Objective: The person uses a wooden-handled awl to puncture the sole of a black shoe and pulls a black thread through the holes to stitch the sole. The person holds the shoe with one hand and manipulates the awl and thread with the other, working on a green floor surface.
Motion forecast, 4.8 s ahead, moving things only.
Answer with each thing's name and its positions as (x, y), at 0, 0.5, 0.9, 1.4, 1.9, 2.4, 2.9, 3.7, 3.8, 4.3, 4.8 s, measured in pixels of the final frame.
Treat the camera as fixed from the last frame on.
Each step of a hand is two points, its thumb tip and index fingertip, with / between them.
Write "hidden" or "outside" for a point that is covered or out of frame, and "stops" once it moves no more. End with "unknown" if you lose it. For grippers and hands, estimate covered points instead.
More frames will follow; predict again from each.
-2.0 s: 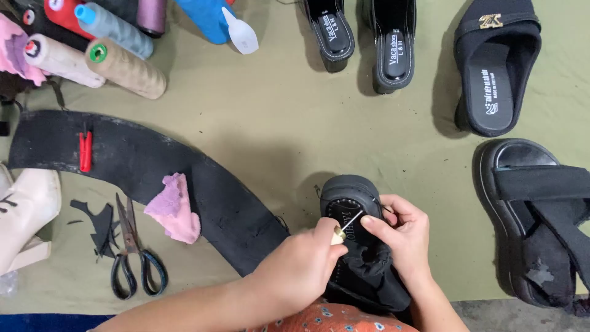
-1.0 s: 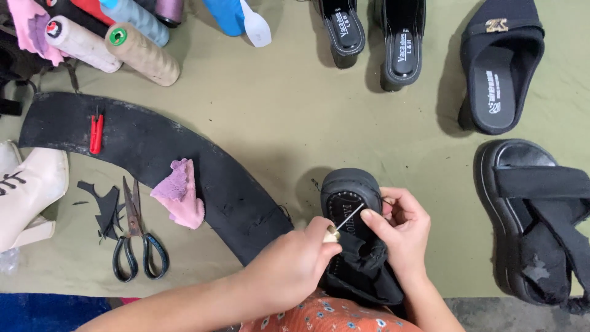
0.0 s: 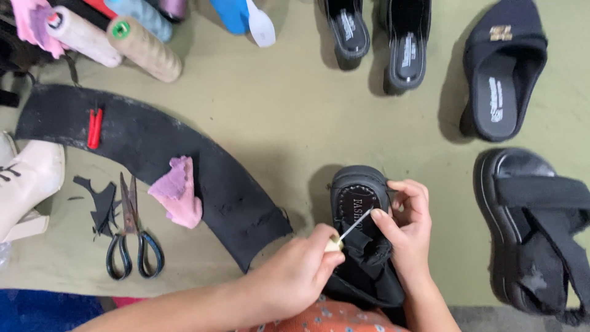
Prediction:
black platform sandal with FASHION insole: (366, 238) (366, 230) (368, 226) stops
wooden-handled awl: (336, 243) (329, 205) (328, 196) (332, 193) (333, 187) (336, 178) (337, 176) (339, 185) (339, 188) (341, 191) (340, 186)
black thread: hidden hidden (377, 169) (374, 165) (371, 161) (372, 153) (374, 152) (382, 166) (383, 166) (383, 165) (385, 170)
left hand: (341, 256)/(331, 251) (333, 209)/(329, 214) (332, 200)/(331, 199) (335, 197)/(333, 195) (336, 193)/(333, 192) (340, 183)/(336, 179) (341, 179)/(336, 176) (341, 192)/(336, 189) (343, 196)/(333, 195) (344, 201)/(334, 200) (341, 192)/(339, 186)
right hand: (374, 210)/(390, 187) (383, 191)/(390, 177) (379, 172)/(381, 160) (370, 165)/(373, 159) (375, 162)/(371, 158) (375, 157)/(376, 153) (379, 145)/(375, 152) (380, 160)/(380, 170) (380, 159)/(378, 171) (381, 164)/(386, 165) (386, 157)/(384, 174)

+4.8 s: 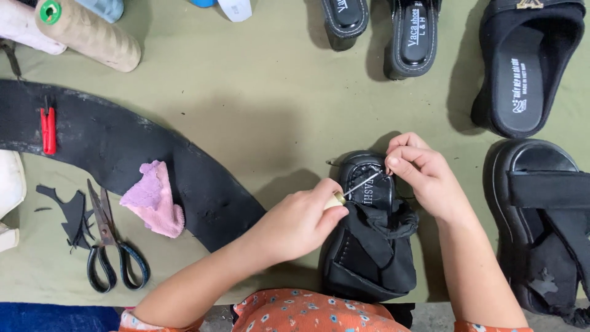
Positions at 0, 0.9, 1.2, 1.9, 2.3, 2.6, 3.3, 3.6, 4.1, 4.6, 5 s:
wooden-handled awl: (337, 198) (328, 185) (329, 185) (334, 172) (340, 178) (350, 174) (345, 186) (346, 183) (341, 183) stops
black thread: (388, 170) (384, 171) (384, 171) (401, 169) (401, 169) (417, 171) (384, 181) (392, 186) (386, 193) (384, 197) (393, 243)
left hand: (340, 207)/(336, 195) (326, 191)/(328, 179) (327, 191)/(331, 179) (345, 178)/(351, 147) (345, 182)/(343, 186) (365, 184)/(358, 152) (362, 192)/(346, 185) (358, 192)/(346, 187) (351, 189)/(358, 170) (350, 196)/(357, 179) (349, 195)/(355, 178)
right hand: (390, 158)/(387, 176) (385, 161)/(385, 176) (383, 163)/(384, 176) (410, 173)/(404, 149) (418, 181)/(421, 184) (457, 189)/(433, 202) (454, 199)/(436, 216) (465, 225)/(462, 246) (463, 254)/(447, 270) (469, 302)/(453, 317) outside

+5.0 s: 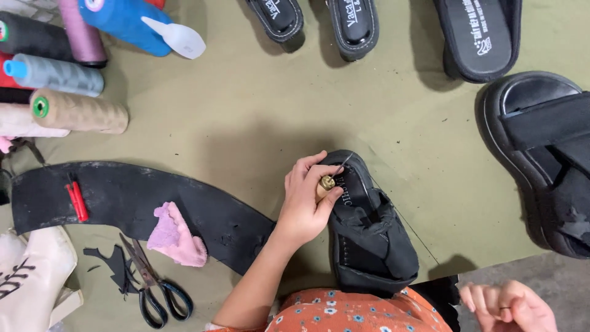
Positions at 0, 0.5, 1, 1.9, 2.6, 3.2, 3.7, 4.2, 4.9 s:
black platform sandal with FASHION insole: (369, 225) (367, 227) (378, 215) (369, 216) (368, 210) (365, 208) (360, 211) (349, 229) (333, 244)
wooden-handled awl: (326, 184) (327, 184) (301, 170) (361, 176) (339, 175) (327, 171) (314, 180) (278, 204) (262, 187)
black thread: (406, 221) (421, 211) (441, 174) (431, 166) (381, 131) (382, 135) (380, 138) (369, 180) (369, 182)
left hand: (338, 188)/(340, 170) (340, 189)/(340, 172) (321, 174)/(319, 153) (355, 180)/(355, 176) (337, 189)/(348, 175) (333, 184)/(343, 182) (325, 194)/(335, 190) (293, 221)/(305, 220) (280, 199)/(284, 155)
right hand: (518, 302)/(508, 319) (564, 294)/(549, 311) (521, 198)/(516, 184) (371, 227)/(363, 214) (390, 167)/(386, 149) (389, 165)/(389, 172) (385, 168)/(388, 182) (355, 214)/(391, 230) (367, 209)/(369, 236)

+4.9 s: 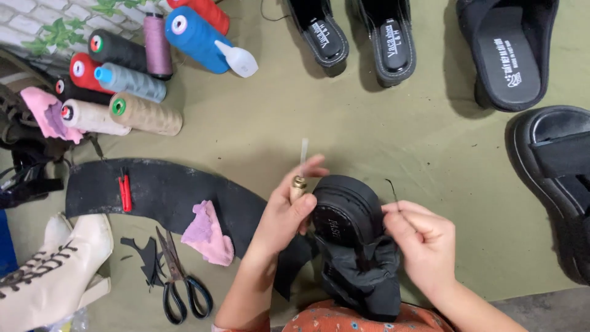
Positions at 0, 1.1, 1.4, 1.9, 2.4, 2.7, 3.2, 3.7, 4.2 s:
black platform sandal with FASHION insole: (356, 247) (348, 243) (353, 240) (353, 240) (349, 246) (351, 245) (355, 256) (374, 250) (366, 241)
wooden-handled awl: (299, 184) (295, 195) (257, 216) (294, 296) (296, 300) (293, 295) (288, 292) (318, 289) (303, 204)
black thread: (394, 194) (401, 171) stops
left hand: (315, 194)/(319, 159) (304, 200)/(307, 180) (267, 220)/(274, 203) (296, 304)/(313, 276) (300, 310)/(309, 295) (296, 308)/(306, 289) (295, 306)/(304, 289) (318, 306)/(337, 286) (307, 212)/(305, 205)
right hand: (391, 216)/(391, 241) (353, 188)/(355, 176) (435, 170)/(431, 161) (404, 264)/(401, 248) (360, 299)/(376, 284) (344, 263)/(358, 258) outside/(347, 305) (392, 223)/(387, 213) (374, 221)/(381, 201)

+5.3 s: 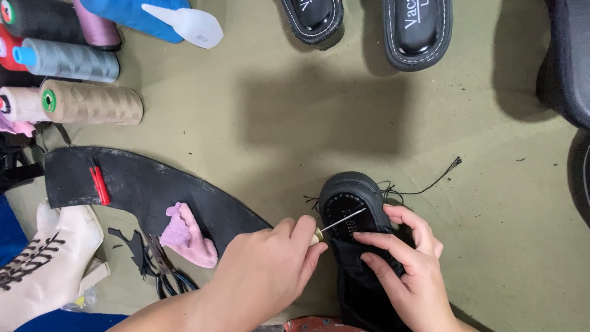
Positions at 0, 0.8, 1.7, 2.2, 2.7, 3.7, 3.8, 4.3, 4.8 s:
wooden-handled awl: (316, 235) (314, 234) (314, 230) (321, 229) (327, 232) (333, 225) (332, 222) (332, 220) (341, 221)
left hand: (320, 244)/(299, 242) (310, 245)/(316, 201) (312, 243)/(311, 211) (317, 246)/(311, 210) (326, 249)/(308, 246) (336, 235)/(317, 244) (334, 234)/(313, 233) (333, 231)/(311, 229) (342, 232)/(323, 236)
right hand: (366, 255)/(357, 239) (366, 256)/(358, 242) (370, 253)/(384, 221) (371, 251)/(373, 228) (371, 249)/(377, 229) (377, 246)/(377, 230) (378, 246)/(377, 232) (378, 246)/(374, 238) (379, 244)/(376, 239)

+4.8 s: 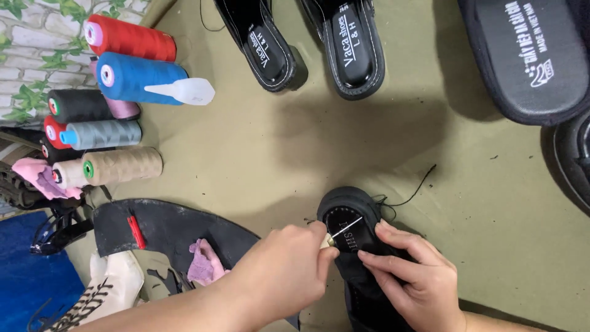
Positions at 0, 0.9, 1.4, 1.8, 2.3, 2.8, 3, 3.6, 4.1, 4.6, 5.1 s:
black platform sandal with FASHION insole: (361, 266) (364, 264) (365, 264) (366, 267) (369, 272) (361, 302) (332, 316) (296, 315) (301, 305) (311, 307) (314, 304)
wooden-handled awl: (327, 241) (330, 237) (336, 236) (346, 229) (354, 224) (320, 263) (296, 277) (278, 277) (280, 268) (285, 269) (287, 267)
black thread: (407, 200) (407, 200) (407, 200) (407, 200) (407, 200) (407, 200) (363, 229) (305, 209) (336, 201) (330, 204) (337, 202)
left hand: (329, 251)/(312, 257) (329, 250)/(314, 234) (338, 247)/(322, 251) (347, 241)/(330, 238) (356, 238)/(338, 235) (325, 276)/(301, 274) (301, 290)/(279, 285) (285, 285)/(263, 280) (285, 276)/(267, 273) (290, 279)/(272, 272) (292, 277)/(274, 273)
right hand: (370, 258)/(364, 254) (371, 257)/(365, 255) (374, 257)/(366, 254) (375, 258)/(365, 256) (376, 260)/(366, 257) (351, 213)/(322, 187) (349, 247)/(353, 248) (247, 221)/(244, 221) (309, 239)/(300, 227) (306, 238)/(312, 241) (315, 229)/(313, 229)

